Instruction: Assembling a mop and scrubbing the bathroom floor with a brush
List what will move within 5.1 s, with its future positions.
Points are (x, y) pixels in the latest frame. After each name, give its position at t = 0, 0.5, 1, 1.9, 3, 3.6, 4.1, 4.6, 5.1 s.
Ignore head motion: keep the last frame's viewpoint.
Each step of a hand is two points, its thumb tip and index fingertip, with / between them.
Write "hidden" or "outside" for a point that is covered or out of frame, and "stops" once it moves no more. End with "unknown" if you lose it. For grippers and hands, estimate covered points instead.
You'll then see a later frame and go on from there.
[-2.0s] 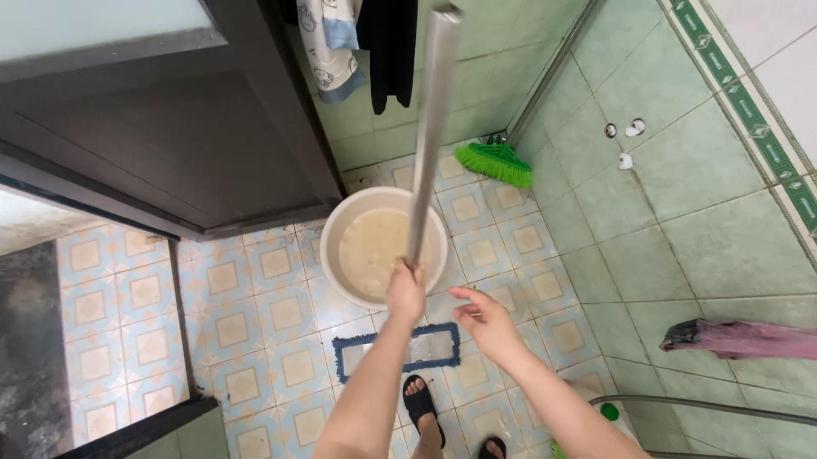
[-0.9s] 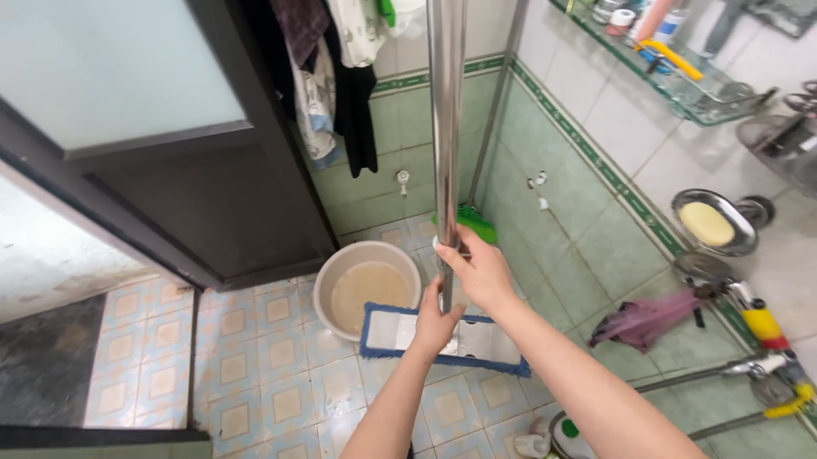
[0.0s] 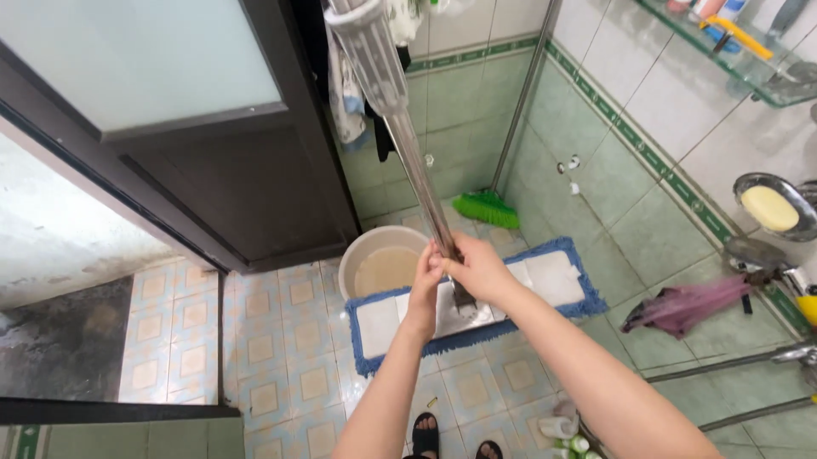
flat mop with metal pole: (406, 147) (352, 173) (316, 209) (271, 273) (188, 366) (192, 366) (192, 384) (171, 411) (168, 436)
blue fringed mop pad: (479, 316) (454, 322) (469, 324) (468, 344) stops
left hand: (440, 268)/(435, 241) (439, 263)/(442, 287) (428, 255)/(427, 269) (363, 280)/(368, 292) (250, 387)/(241, 385) (208, 403)/(215, 391) (212, 400)/(199, 409) outside (221, 439)/outside
right hand: (431, 260)/(434, 246) (445, 300)/(447, 236) (489, 353)/(482, 299) (424, 309)/(413, 267) (187, 421)/(205, 402) (199, 414)/(222, 398) (201, 422)/(222, 408) (197, 426)/(209, 410) (206, 432)/(214, 417)

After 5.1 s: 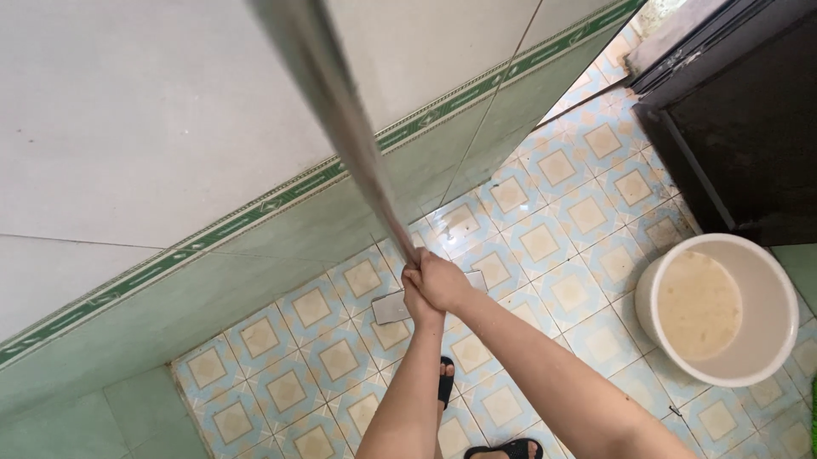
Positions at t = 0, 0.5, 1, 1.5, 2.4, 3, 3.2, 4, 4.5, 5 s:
flat mop with metal pole: (393, 229) (397, 229) (325, 246) (325, 246) (325, 246) hidden hidden hidden hidden hidden
left hand: (400, 287)/(379, 281) (422, 271)/(398, 271) (504, 358)/(494, 338) outside/(551, 458) outside outside outside outside outside outside
right hand: (405, 274)/(419, 269) (417, 267)/(426, 245) (543, 391)/(540, 387) outside outside outside outside outside outside outside

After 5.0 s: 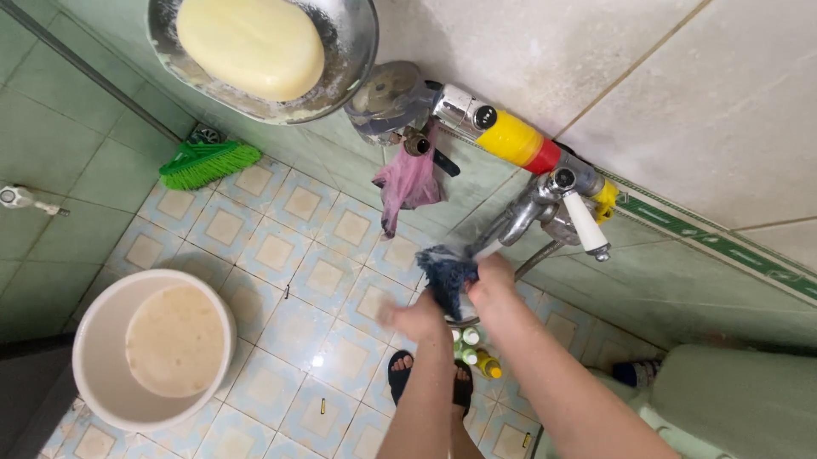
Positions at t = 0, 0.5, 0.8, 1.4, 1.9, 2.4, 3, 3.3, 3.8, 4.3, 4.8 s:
blue fringed mop pad: (447, 277) (433, 260) (422, 248) (462, 266) (444, 256) (442, 245) (464, 257) (471, 266) (476, 255) (443, 246) (444, 246)
left hand: (425, 284)/(383, 300) (476, 246)/(479, 249) (451, 233)/(436, 250) (467, 249)/(473, 252) (461, 262)/(465, 259) (458, 238)/(454, 250) (473, 242)/(466, 241) (471, 278)/(460, 241) (453, 217)/(466, 232) (484, 229)/(461, 215) (472, 252)/(472, 236)
right hand: (472, 245)/(477, 249) (489, 250)/(491, 250) (484, 232)/(484, 231) (485, 252)/(490, 250) (450, 239)/(462, 226) (471, 248)/(480, 259) (471, 263)/(479, 264) (485, 266)/(487, 270) (470, 238)/(479, 249) (484, 255)/(484, 262) (473, 236)/(474, 244)

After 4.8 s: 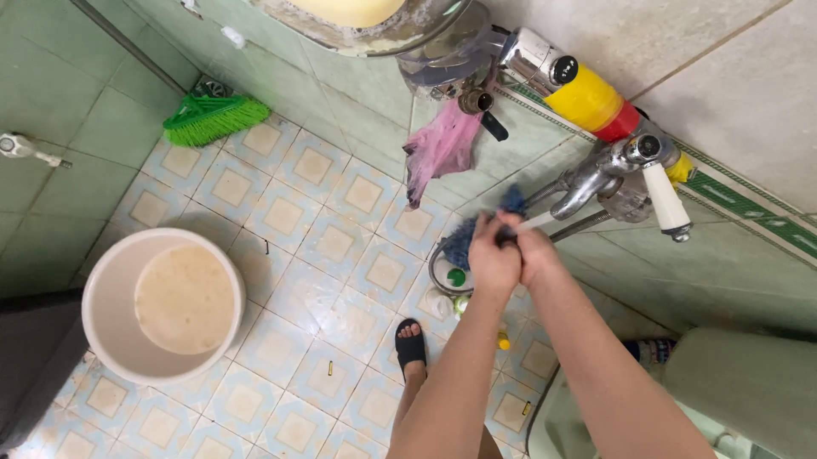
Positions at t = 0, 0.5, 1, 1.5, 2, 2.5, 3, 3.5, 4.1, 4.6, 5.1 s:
blue fringed mop pad: (479, 233) (493, 236) (469, 282) (486, 338) outside outside outside outside outside outside outside
white faucet lever: (664, 199) (664, 199) (664, 219) (600, 228) (600, 228) (600, 228) hidden hidden hidden hidden hidden
left hand: (503, 238)/(503, 221) (473, 225)/(479, 223) (707, 240)/(711, 209) (404, 385)/(371, 316) outside outside outside outside outside outside outside
right hand: (502, 220)/(501, 228) (495, 220)/(497, 220) (565, 250)/(538, 222) (492, 299)/(489, 289) unknown

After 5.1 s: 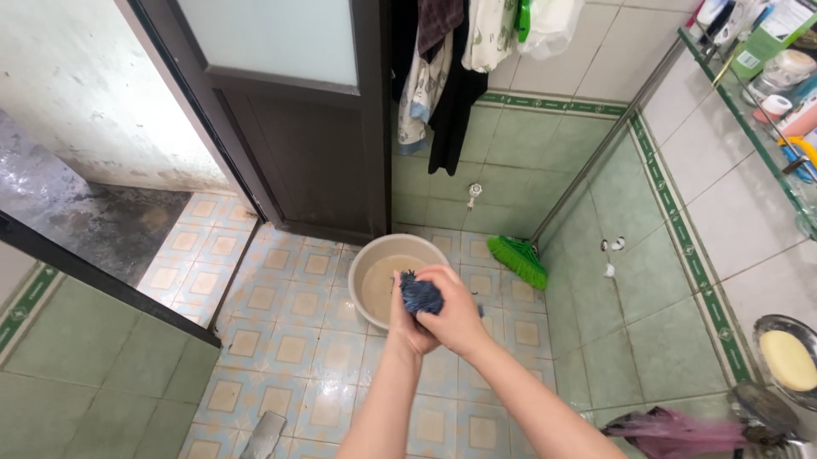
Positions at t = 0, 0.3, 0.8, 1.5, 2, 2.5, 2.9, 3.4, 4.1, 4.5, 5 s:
blue fringed mop pad: (423, 295) (399, 260) (363, 232) (356, 264) (351, 252) (378, 269) (359, 284) (332, 288) (306, 230) (326, 193) (258, 129)
left hand: (395, 266)/(433, 276) (391, 244)/(410, 234) (398, 236)/(372, 226) (380, 268)/(368, 262) (372, 266)/(340, 260) (384, 284)/(368, 257) (354, 252)/(384, 268) (323, 242)/(361, 262) (334, 215)/(330, 204) (334, 166)/(323, 165) (270, 107)/(240, 104)
right hand: (420, 308)/(418, 277) (419, 281)/(435, 263) (398, 287)/(396, 258) (372, 336)/(380, 302) (374, 299)/(376, 278) (377, 343)/(375, 321) (415, 245)/(383, 272) (359, 277)/(327, 192) (281, 201)/(288, 184) (291, 156)/(296, 153) (226, 101)/(232, 97)

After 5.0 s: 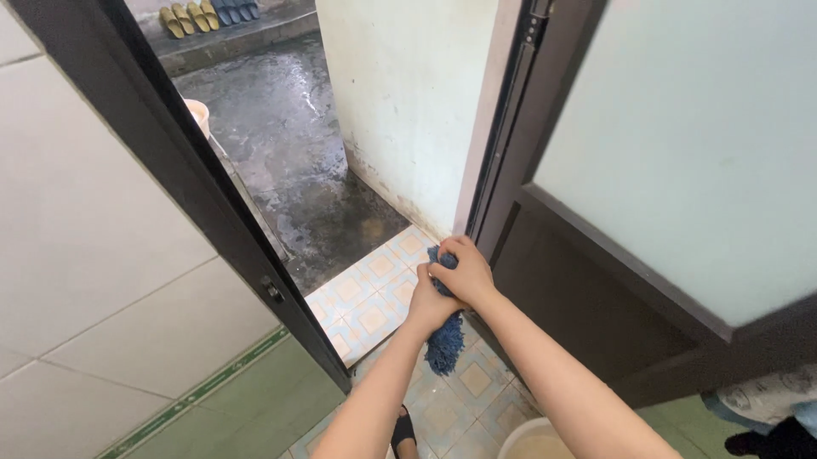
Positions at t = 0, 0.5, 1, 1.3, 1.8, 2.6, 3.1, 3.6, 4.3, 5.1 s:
blue fringed mop pad: (444, 319) (351, 218) (226, 147) (114, 158) outside outside hidden hidden hidden hidden
left hand: (474, 305)/(442, 272) (360, 199)/(336, 189) (222, 149)/(206, 151) (102, 172)/(99, 173) outside outside unknown
right hand: (430, 270)/(438, 264) (345, 199)/(352, 176) (220, 140)/(205, 115) (123, 161)/(94, 147) outside outside unknown

